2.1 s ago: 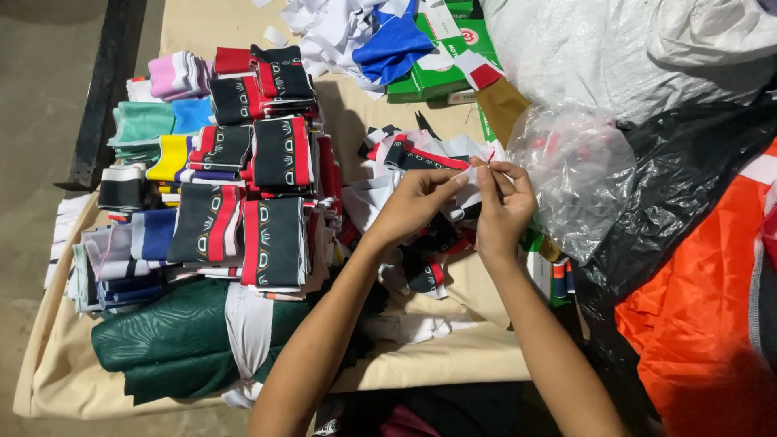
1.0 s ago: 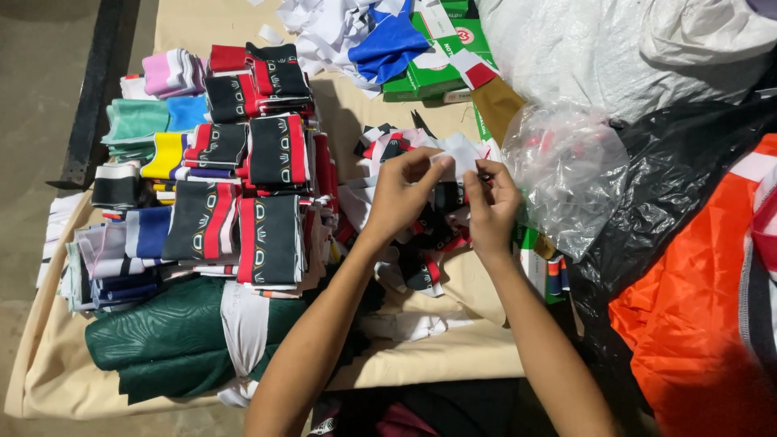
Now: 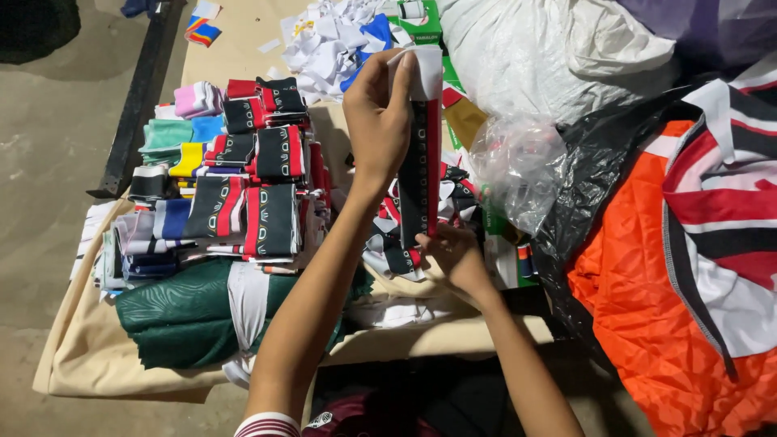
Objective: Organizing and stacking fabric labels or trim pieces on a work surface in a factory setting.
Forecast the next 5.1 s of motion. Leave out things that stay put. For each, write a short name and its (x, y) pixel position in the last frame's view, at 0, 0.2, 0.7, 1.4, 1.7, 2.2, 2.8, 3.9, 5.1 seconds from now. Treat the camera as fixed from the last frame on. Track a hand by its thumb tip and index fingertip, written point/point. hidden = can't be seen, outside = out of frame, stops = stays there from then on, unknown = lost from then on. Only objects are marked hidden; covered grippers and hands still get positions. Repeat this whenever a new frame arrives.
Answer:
black and red printed fabric strip: (420, 155) (422, 157) (407, 184) (423, 189) (422, 185) (427, 180) (422, 183) (430, 151) (428, 173)
left hand: (408, 60)/(418, 63) (403, 63)/(416, 67) (401, 111)/(407, 106) (423, 159)/(427, 154) (423, 159)/(430, 150) (420, 173)/(430, 156) (417, 174)/(435, 147) (437, 158)/(446, 176) (434, 182)/(442, 164)
right hand: (419, 238)/(426, 251) (426, 232)/(441, 250) (437, 217)/(432, 223) (434, 159)/(430, 172) (433, 164)/(430, 174) (434, 163)/(431, 174) (433, 170)/(434, 185) (432, 107)/(424, 98) (430, 171)/(430, 150)

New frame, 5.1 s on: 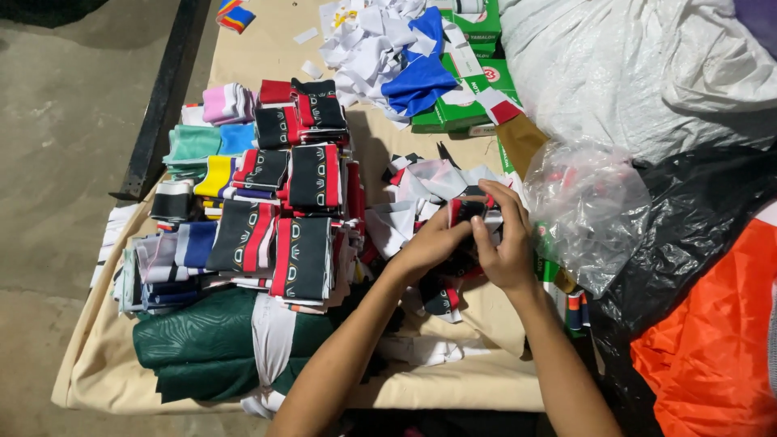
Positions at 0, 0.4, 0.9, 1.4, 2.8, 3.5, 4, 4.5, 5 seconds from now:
black and red printed fabric strip: (474, 212) (476, 203) (324, 180) (224, 240) (255, 170) (255, 172) (263, 168) stops
black and red printed fabric strip: hidden hidden hidden hidden hidden hidden (456, 231) (456, 213) (461, 211)
left hand: (478, 221)/(489, 199) (465, 223)/(470, 179) (334, 258)/(364, 286) (191, 257)/(151, 236) (225, 177)/(227, 166) (244, 195)/(250, 194) (449, 282)/(428, 234) (444, 210)/(438, 207) (460, 214)/(469, 184)
right hand: (478, 215)/(480, 191) (500, 204)/(502, 198) (327, 164)/(329, 158) (208, 218)/(198, 215) (233, 158)/(226, 128) (249, 189)/(249, 184) (441, 255)/(450, 212) (471, 198)/(473, 195) (483, 205)/(481, 186)

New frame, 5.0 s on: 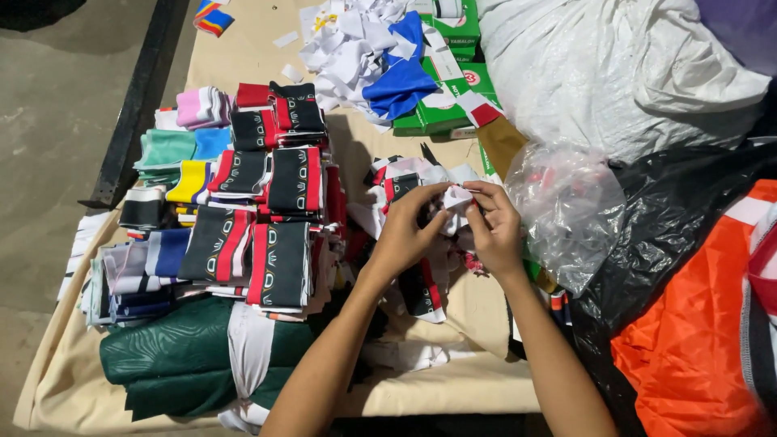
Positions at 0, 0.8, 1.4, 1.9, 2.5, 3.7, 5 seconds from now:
black and red printed fabric strip: (447, 211) (441, 205) (477, 231) (458, 220) (462, 244) (451, 219) (435, 202)
left hand: (446, 214)/(454, 184) (435, 196)/(439, 198) (469, 266)/(469, 266) (448, 210)/(448, 181) (461, 266)/(468, 253) (440, 206)/(434, 194) (438, 196)/(432, 168)
right hand: (469, 205)/(467, 185) (441, 219)/(446, 214) (493, 189)/(468, 185) (436, 234)/(440, 251) (450, 229)/(453, 214) (456, 206)/(454, 190) (446, 208)/(439, 205)

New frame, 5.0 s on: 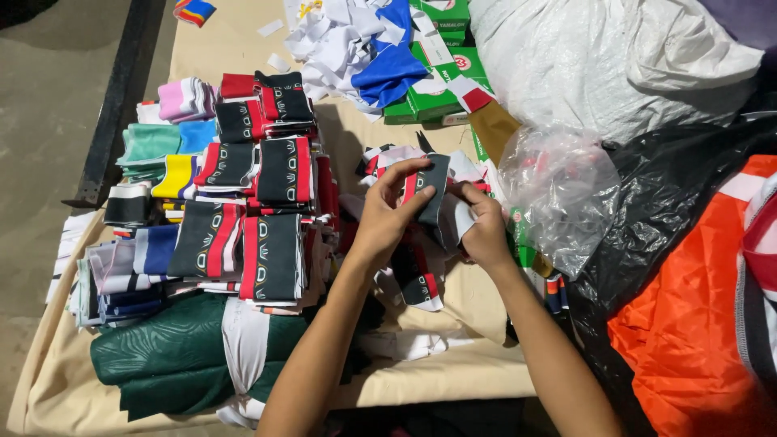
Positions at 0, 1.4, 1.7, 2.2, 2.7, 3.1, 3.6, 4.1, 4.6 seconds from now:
black and red printed fabric strip: (430, 194) (431, 206) (421, 196) (421, 187) (442, 201) (440, 202) (432, 209) (438, 222) (438, 223)
left hand: (433, 188)/(426, 159) (459, 217)/(439, 194) (443, 201)/(432, 173) (448, 211)/(426, 160) (447, 200)/(438, 216) (433, 179)/(430, 195) (423, 178)/(417, 165) (457, 207)/(452, 181) (446, 204)/(438, 186)
right hand: (441, 200)/(434, 197) (451, 208)/(469, 205) (446, 193)/(471, 194) (453, 199)/(447, 209) (465, 181)/(455, 192) (459, 184)/(454, 184) (445, 198)/(447, 194) (452, 197)/(450, 194) (451, 197)/(438, 203)

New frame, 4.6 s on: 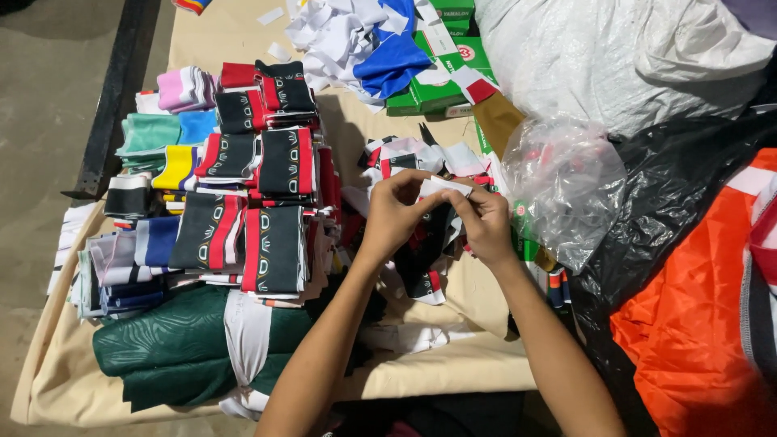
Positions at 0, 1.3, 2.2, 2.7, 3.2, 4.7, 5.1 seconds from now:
black and red printed fabric strip: (439, 216) (440, 218) (437, 217) (438, 216) (440, 220) (455, 198) (457, 192)
left hand: (448, 197)/(440, 179) (452, 190)/(449, 175) (445, 184)/(443, 174) (447, 184)/(444, 173) (451, 194)/(445, 168) (500, 138)/(504, 123) (486, 134)/(506, 134)
right hand: (453, 190)/(440, 196) (465, 182)/(469, 194) (464, 181)/(465, 196) (465, 183)/(463, 187) (470, 182)/(467, 187) (457, 220)/(452, 207) (436, 245)/(436, 228)

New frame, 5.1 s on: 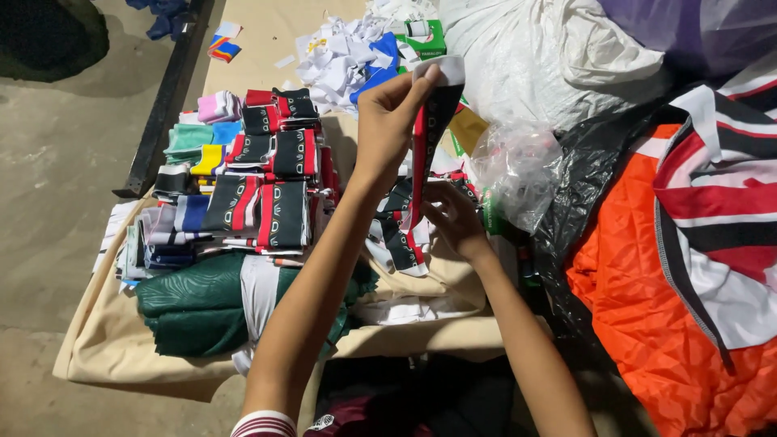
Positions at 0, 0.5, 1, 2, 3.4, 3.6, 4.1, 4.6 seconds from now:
black and red printed fabric strip: (427, 143) (416, 142) (396, 132) (418, 180) (412, 184) (409, 185) (408, 179) (405, 173)
left hand: (431, 74)/(448, 80) (420, 76)/(432, 76) (366, 51)/(378, 64) (370, 106)/(370, 111) (401, 159)/(409, 163) (401, 153)/(409, 158) (404, 146)/(414, 150) (389, 148)/(396, 142)
right hand: (419, 204)/(419, 193) (409, 212)/(412, 190) (426, 205)/(428, 203) (473, 221)/(460, 235) (421, 153)/(410, 169) (420, 157)/(408, 171) (414, 158)/(407, 175) (402, 174)/(417, 152)

